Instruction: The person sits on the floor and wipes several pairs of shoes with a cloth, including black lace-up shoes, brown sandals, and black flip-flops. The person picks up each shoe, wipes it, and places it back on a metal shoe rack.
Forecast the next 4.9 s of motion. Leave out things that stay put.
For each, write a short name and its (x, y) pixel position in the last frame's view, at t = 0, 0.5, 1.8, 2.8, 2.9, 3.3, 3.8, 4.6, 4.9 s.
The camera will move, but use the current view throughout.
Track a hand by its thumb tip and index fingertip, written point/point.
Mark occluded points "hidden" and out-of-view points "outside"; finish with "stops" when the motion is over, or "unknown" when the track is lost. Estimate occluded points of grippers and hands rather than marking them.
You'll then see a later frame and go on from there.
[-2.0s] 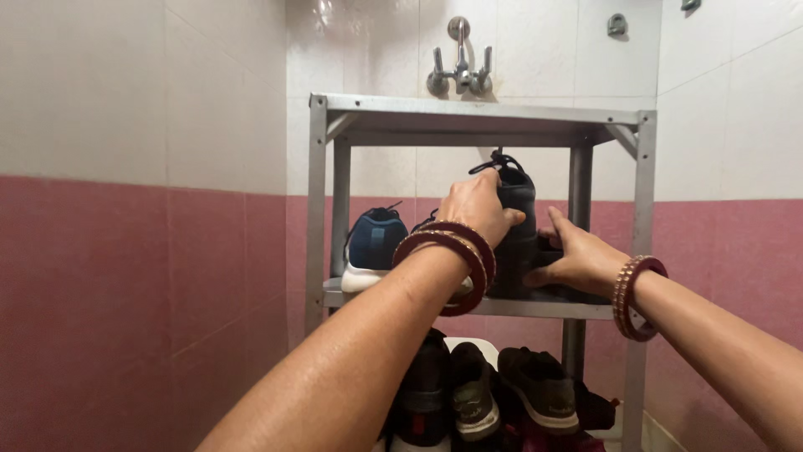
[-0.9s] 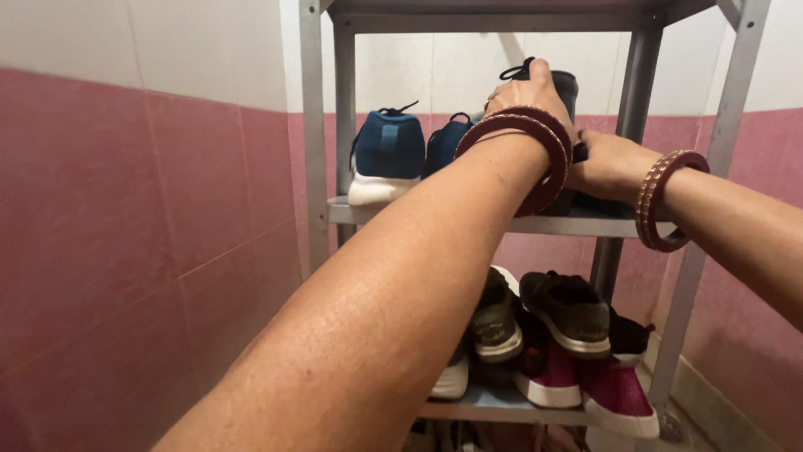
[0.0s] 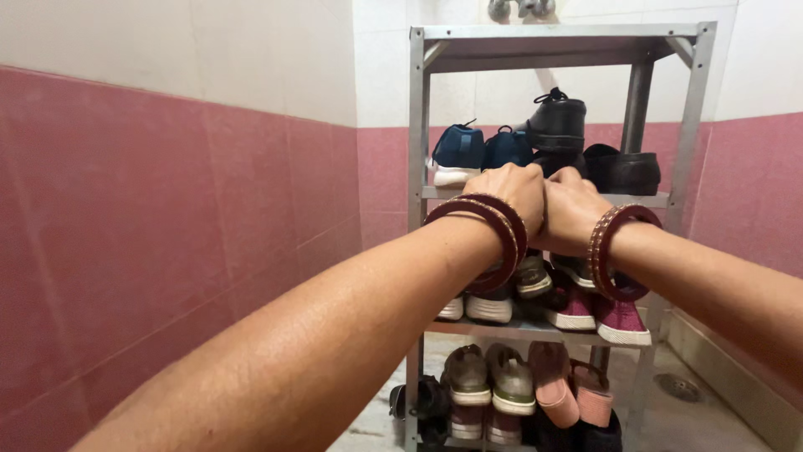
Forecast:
black lace-up shoe: hidden hidden outside outside outside outside (316, 412) (309, 439) (311, 433)
brown and black striped cloth: hidden hidden outside outside outside (476, 428) (396, 368) (313, 384) (336, 360)
left hand: (527, 205)/(525, 194) (508, 359)/(501, 349) outside outside outside outside (247, 436)/(310, 415) (244, 435)/(329, 394) (257, 427)/(344, 392)
right hand: (512, 241)/(522, 198) (501, 384)/(506, 354) outside outside outside (498, 359)/(496, 370) (414, 332)/(414, 323) (310, 396)/(318, 375) (324, 364)/(340, 344)

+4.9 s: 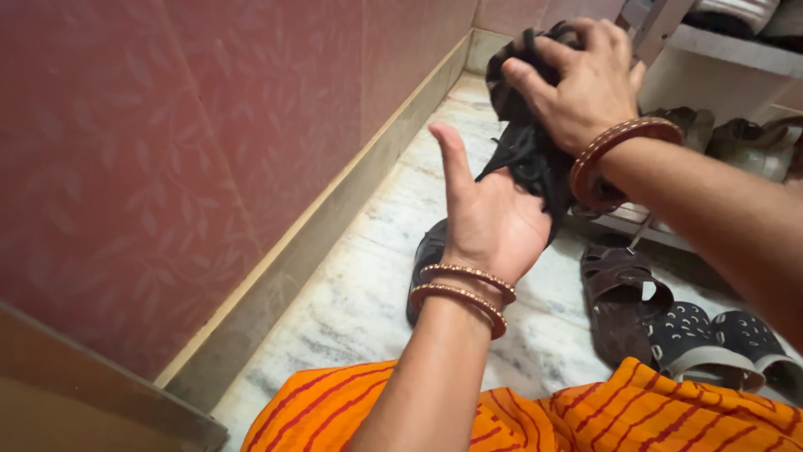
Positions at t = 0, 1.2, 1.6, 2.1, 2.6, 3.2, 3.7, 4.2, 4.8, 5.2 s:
black lace-up shoe: (529, 153) (542, 161) (489, 162) (515, 173) (541, 211) (534, 227) (549, 177) (480, 174) (497, 171) (523, 172)
brown and black striped cloth: (527, 73) (562, 78) (503, 166) (531, 145) (539, 159) (470, 231) (569, 121) (498, 171) (551, 140) (578, 84)
left hand: (429, 127)/(563, 114) (421, 145)/(554, 127) (368, 161)/(481, 141) (402, 138)/(515, 126) (582, 199)/(597, 198) (592, 272)/(589, 252) (573, 189)/(576, 180) (397, 140)/(475, 128) (409, 135)/(494, 129) (409, 135)/(510, 138)
right hand: (512, 71)/(536, 48) (607, 95)/(595, 46) (536, 220)/(539, 162) (566, 172)/(561, 123) (562, 144)/(539, 128) (500, 202)/(470, 192) (615, 117)/(588, 82) (526, 218)/(530, 163) (555, 157)/(576, 96) (615, 106)/(610, 54)

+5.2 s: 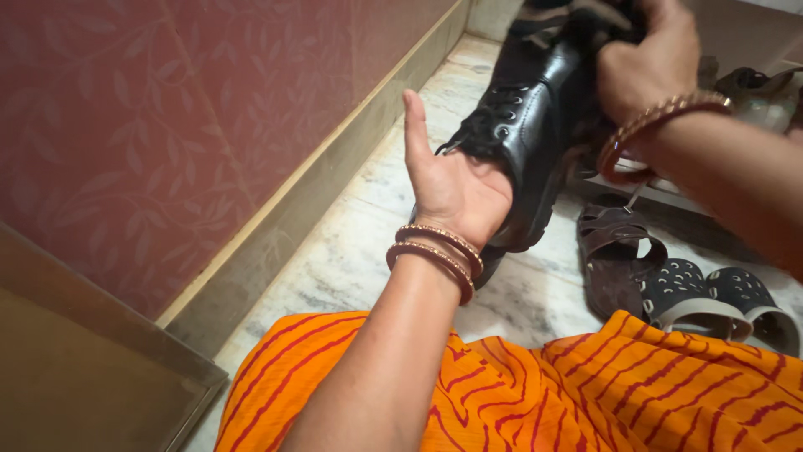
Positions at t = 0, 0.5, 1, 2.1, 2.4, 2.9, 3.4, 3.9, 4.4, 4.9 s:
black lace-up shoe: (521, 119) (464, 88) (520, 138) (480, 110) (521, 134) (554, 149) (587, 233) (578, 221) (544, 150) (456, 127)
brown and black striped cloth: (580, 31) (509, 155) (564, 63) (516, 164) (583, 82) (574, 77) (473, 206) (473, 190) (577, 78) (495, 151)
left hand: (401, 86)/(508, 89) (356, 101)/(443, 83) (410, 87)/(513, 90) (373, 104)/(474, 94) (412, 88)/(524, 85) (482, 89)/(574, 107) (593, 175)/(569, 199) (539, 145)/(561, 161) (445, 89)/(557, 114) (356, 122)/(441, 111)
right hand: (619, 53)/outside (527, 203)/(533, 152) (605, 80)/(613, 26) (530, 208)/(542, 152) (605, 105)/(625, 49) (615, 88)/(588, 46) (513, 178)/(467, 185) (509, 181)/(477, 166) (625, 90)/(600, 47) (517, 217)/(520, 162)

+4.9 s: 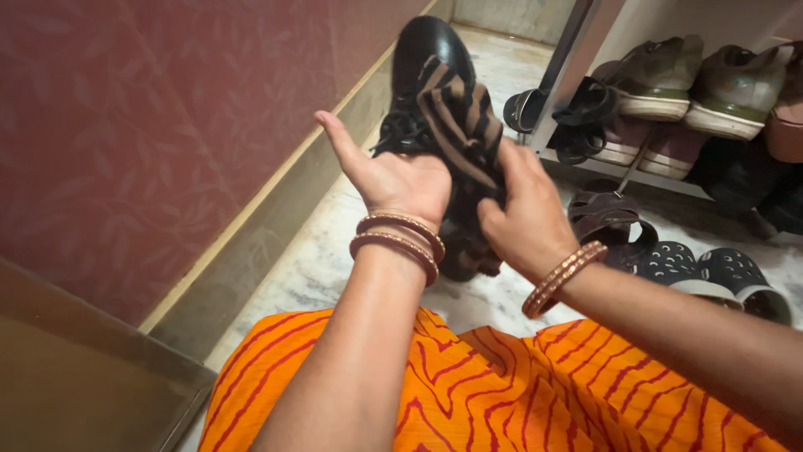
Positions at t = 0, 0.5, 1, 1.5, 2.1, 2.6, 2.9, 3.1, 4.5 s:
black lace-up shoe: (424, 113) (480, 115) (476, 125) (497, 142) (509, 122) (434, 85) (442, 85) (450, 90) (512, 135)
brown and black striped cloth: (464, 136) (522, 44) (511, 60) (517, 69) (536, 36) (497, 145) (495, 203) (500, 210) (529, 59)
left hand: (320, 112)/(411, 97) (388, 77)/(466, 74) (389, 86)/(469, 82) (424, 88)/(499, 88) (420, 83)/(512, 86) (376, 88)/(423, 64) (385, 90)/(416, 66) (387, 86)/(422, 63) (475, 99)/(516, 101)
right hand: (489, 201)/(490, 146) (560, 91)/(549, 36) (544, 124)/(536, 62) (556, 115)/(546, 56) (580, 76)/(570, 16) (517, 197)/(518, 140) (510, 190)/(514, 170) (519, 184)/(514, 175) (556, 92)/(539, 41)

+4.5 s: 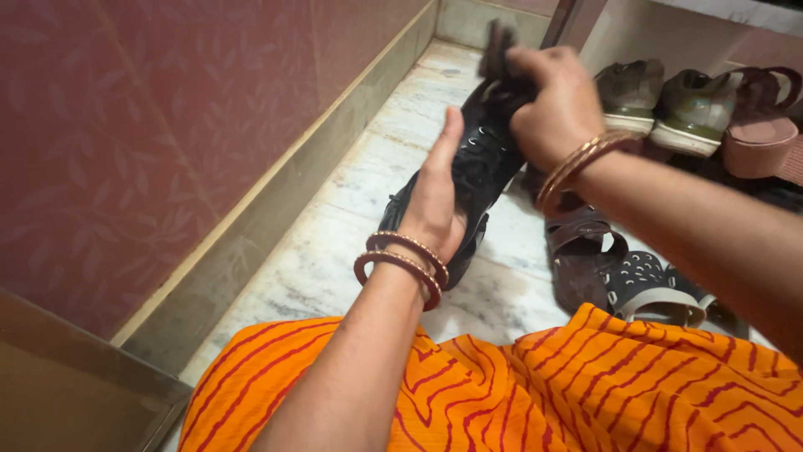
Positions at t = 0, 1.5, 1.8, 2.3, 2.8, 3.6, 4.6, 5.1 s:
black lace-up shoe: (487, 151) (491, 195) (510, 188) (526, 192) (483, 162) (582, 196) hidden hidden
brown and black striped cloth: (504, 73) (422, 156) (504, 124) (590, 128) (573, 294) (573, 294) hidden hidden
left hand: (448, 113)/(492, 116) (443, 118)/(496, 121) (460, 120)/(507, 132) (457, 124)/(504, 156) (395, 121)/(478, 142) (557, 127)/(594, 158) unknown
right hand: (532, 108)/(515, 55) (459, 153)/(442, 136) (542, 131)/(510, 107) (625, 156)/(606, 126) (598, 227)/(581, 197) (728, 220)/(710, 172) outside unknown

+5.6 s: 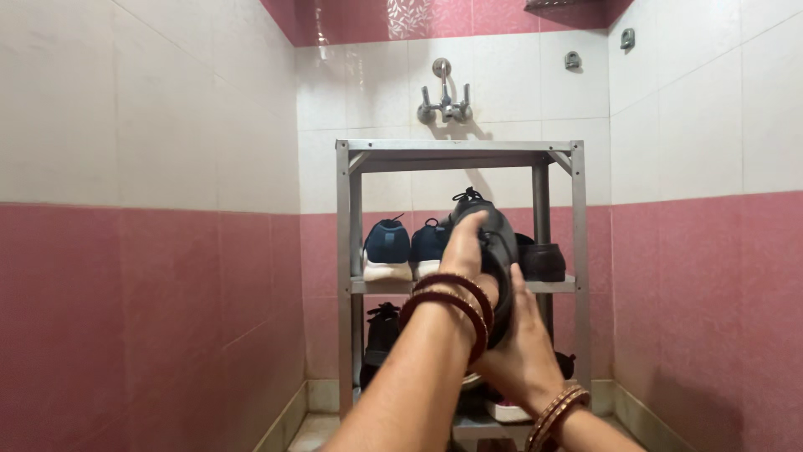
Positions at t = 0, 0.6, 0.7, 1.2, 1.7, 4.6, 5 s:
black lace-up shoe: (472, 203) (479, 216) (480, 218) (486, 229) (487, 231) hidden (483, 239)
black lace-up shoe: (494, 261) (558, 260) (568, 254) (547, 228) (519, 230) (529, 243) (525, 243)
left hand: (475, 207)/(492, 224) (533, 202)/(544, 211) (519, 208)/(526, 213) (497, 260)/(492, 206) (500, 258)/(483, 210) unknown
right hand: (448, 347)/(521, 257) (539, 285)/(559, 257) (555, 282)/(571, 257) (548, 239)/(556, 232) (515, 232)/(526, 238) (518, 253)/(548, 241) (521, 280)/(549, 247)

